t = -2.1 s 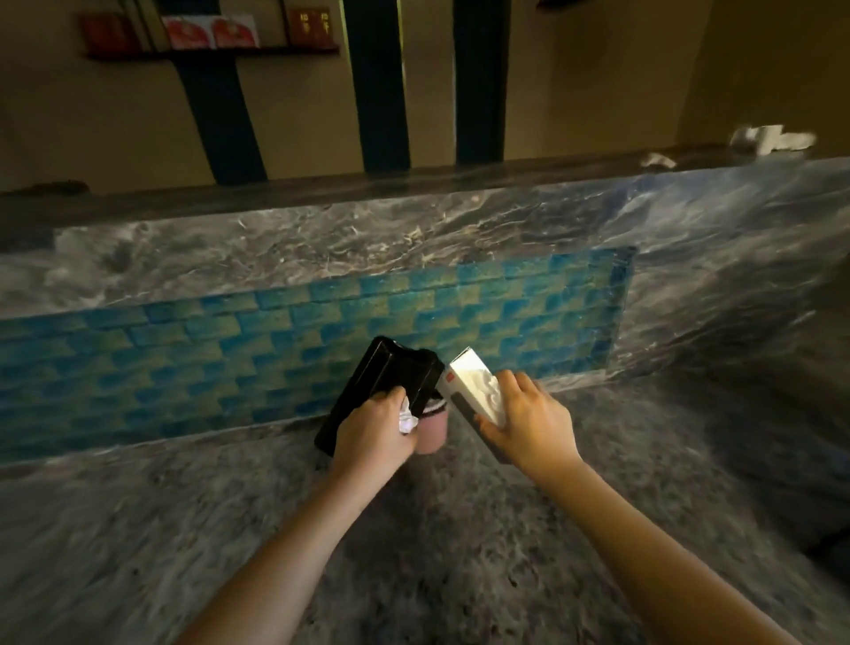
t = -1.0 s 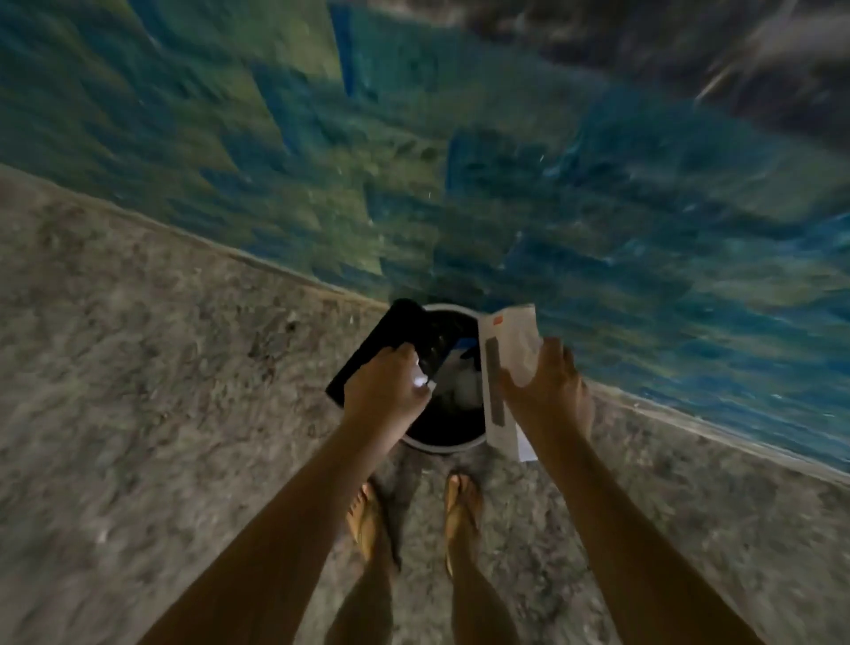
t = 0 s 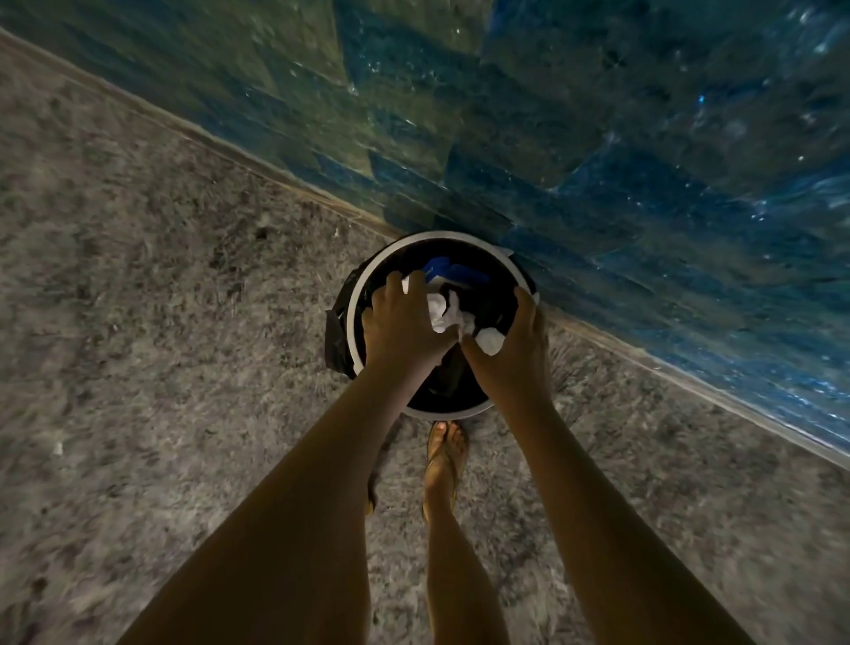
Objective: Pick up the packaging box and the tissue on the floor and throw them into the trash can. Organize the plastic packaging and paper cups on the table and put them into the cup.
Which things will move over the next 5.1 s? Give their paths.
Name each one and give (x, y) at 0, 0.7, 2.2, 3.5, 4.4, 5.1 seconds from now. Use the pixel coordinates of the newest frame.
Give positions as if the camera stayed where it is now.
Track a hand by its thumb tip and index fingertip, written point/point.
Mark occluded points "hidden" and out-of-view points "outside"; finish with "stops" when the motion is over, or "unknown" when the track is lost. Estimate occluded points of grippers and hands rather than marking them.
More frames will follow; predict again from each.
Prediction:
white packaging box: (457, 369) (170, 539) hidden hidden hidden hidden
left hand: (458, 320)/(419, 270) outside unknown
right hand: (461, 330)/(518, 283) outside unknown

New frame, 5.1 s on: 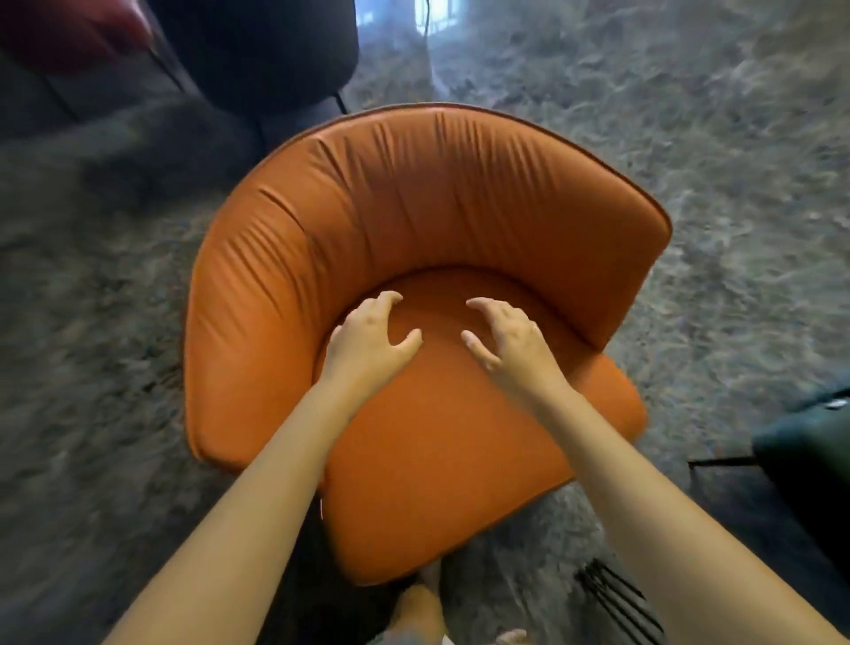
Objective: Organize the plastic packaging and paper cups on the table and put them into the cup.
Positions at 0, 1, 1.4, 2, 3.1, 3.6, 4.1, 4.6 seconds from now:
small white tissue scrap: hidden (368, 364) (428, 276) outside hidden hidden hidden hidden
left hand: (419, 325)/(401, 293) (362, 364)/(368, 355) (442, 260)/(434, 276) outside outside outside outside outside
right hand: (463, 329)/(469, 299) (400, 367)/(394, 345) (476, 287)/(478, 261) outside outside outside outside outside

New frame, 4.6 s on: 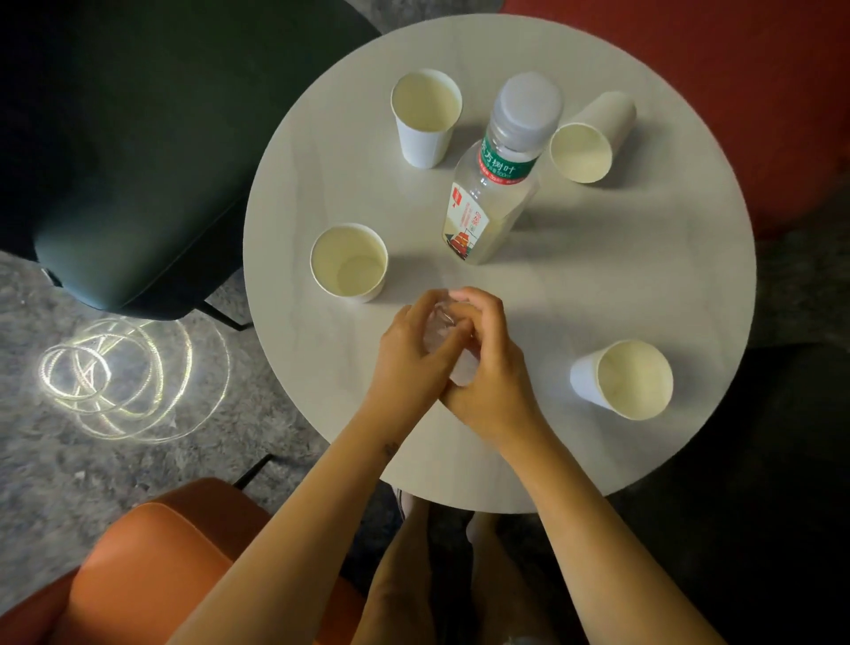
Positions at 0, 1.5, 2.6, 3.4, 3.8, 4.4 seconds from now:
clear plastic wrapper: (452, 335) (325, 242) (346, 245) (605, 443) (665, 459) (665, 445)
white paper cup: (349, 263) (331, 268) (350, 268) (551, 401) (611, 432) (627, 424)
left hand: (467, 317)/(463, 298) (367, 302)/(306, 204) (373, 294)/(348, 233) (580, 433)/(539, 354) (631, 460)/(611, 387) (614, 454)/(616, 391)
right hand: (418, 367)/(445, 294) (352, 264)/(339, 234) (343, 273)/(356, 261) (616, 418)/(635, 398) (655, 447)/(641, 399) (606, 451)/(569, 436)

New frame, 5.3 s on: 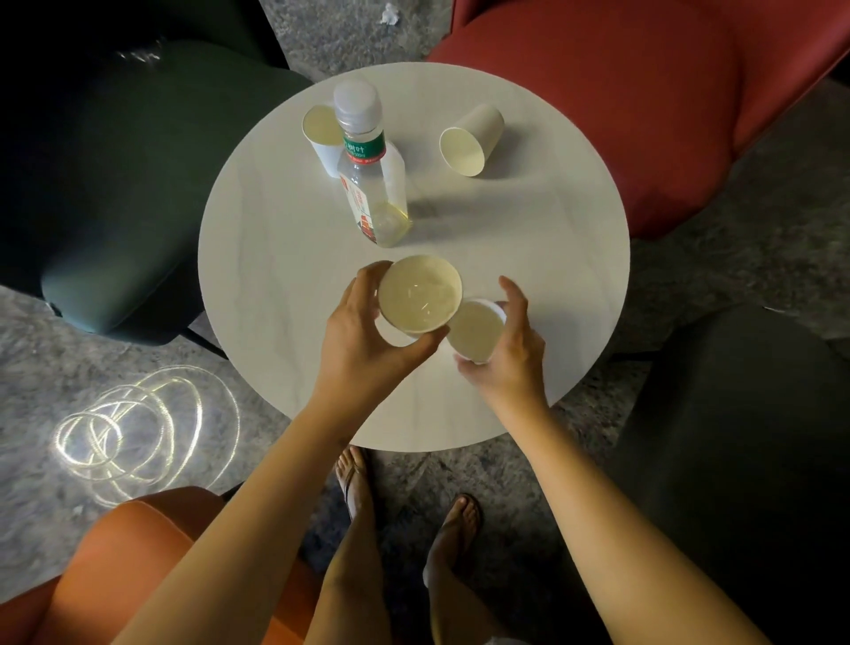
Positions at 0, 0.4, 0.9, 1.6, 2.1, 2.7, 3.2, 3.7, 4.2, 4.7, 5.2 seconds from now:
clear plastic wrapper: (420, 295) (439, 312) (385, 295) (256, 113) (262, 89) outside outside outside outside (191, 168) (236, 204)
white paper cup: (418, 298) (439, 312) (385, 295) (256, 115) (262, 90) (227, 46) outside outside outside (191, 168) (236, 204)
white paper cup: (475, 331) (453, 340) (387, 311) (258, 132) (265, 106) (229, 64) outside outside (128, 6) (198, 178) (236, 214)
white paper cup: (471, 141) (471, 141) (471, 141) (468, 139) (477, 139) (267, 12) (285, 71) (288, 93) (233, 104) (255, 201) (260, 236)
left hand: (447, 326)/(400, 267) (461, 343)/(425, 279) (416, 331)/(374, 264) (293, 141)/(240, 88) (304, 112)/(243, 65) (264, 64)/(215, 17) outside outside (159, 13)/outside (217, 189)/(184, 144) (259, 231)/(229, 180)
right hand: (452, 356)/(501, 282) (414, 352)/(484, 263) (381, 362)/(413, 238) (455, 145)/(471, 90) (481, 93)/(476, 86) outside (279, 14)/(275, 9) (273, 18)/(252, 7) (215, 35)/(177, 23) (222, 141)/(220, 161) (244, 178)/(257, 174)

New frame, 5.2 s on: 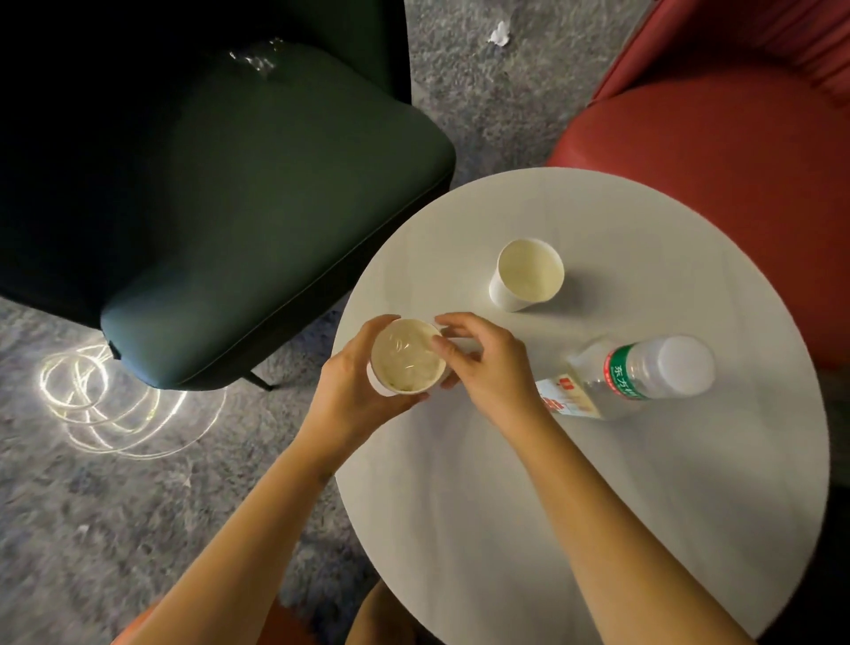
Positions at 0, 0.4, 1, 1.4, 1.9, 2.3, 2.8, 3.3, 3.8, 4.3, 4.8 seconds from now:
clear plastic wrapper: (406, 356) (402, 310) (413, 324) (379, 315) (365, 311) (378, 302) (497, 314) (454, 353) (444, 285) (510, 299) (328, 261)
white paper cup: (406, 356) (401, 311) (410, 325) (377, 318) (365, 312) (378, 304) (494, 315) (454, 353) (444, 287) (509, 303) (328, 267)
white paper cup: (402, 367) (393, 323) (402, 334) (371, 331) (361, 329) (373, 321) (483, 326) (447, 361) (440, 304) (499, 326) (326, 298)
white paper cup: (406, 372) (385, 333) (392, 343) (364, 342) (355, 342) (367, 336) (472, 334) (442, 367) (435, 318) (490, 343) (320, 320)
white paper cup: (526, 274) (526, 274) (469, 336) (449, 343) (440, 354) (437, 363) (437, 363) (428, 374) (432, 333) (488, 361) (313, 348)
plastic tea bottle with green label: (622, 376) (622, 376) (622, 376) (622, 376) (622, 376) (622, 376) (622, 376) (622, 376) (622, 376) (614, 381) (554, 272)
left hand: (432, 400)/(401, 321) (426, 352)/(393, 281) (430, 362)/(400, 293) (403, 355)/(366, 288) (399, 355)/(354, 284) (412, 346)/(361, 273) (481, 400)/(416, 280) (466, 377)/(450, 340) (474, 337)/(433, 262) (534, 366)/(489, 273) (382, 347)/(320, 244)
right hand: (428, 333)/(434, 319) (490, 269)/(554, 220) (459, 301)/(491, 254) (428, 372)/(443, 296) (475, 342)/(465, 324) (434, 323)/(483, 269) (437, 347)/(515, 261) (417, 382)/(466, 308) (435, 312)/(528, 187) (600, 373)/(707, 271) (567, 243)/(633, 155)

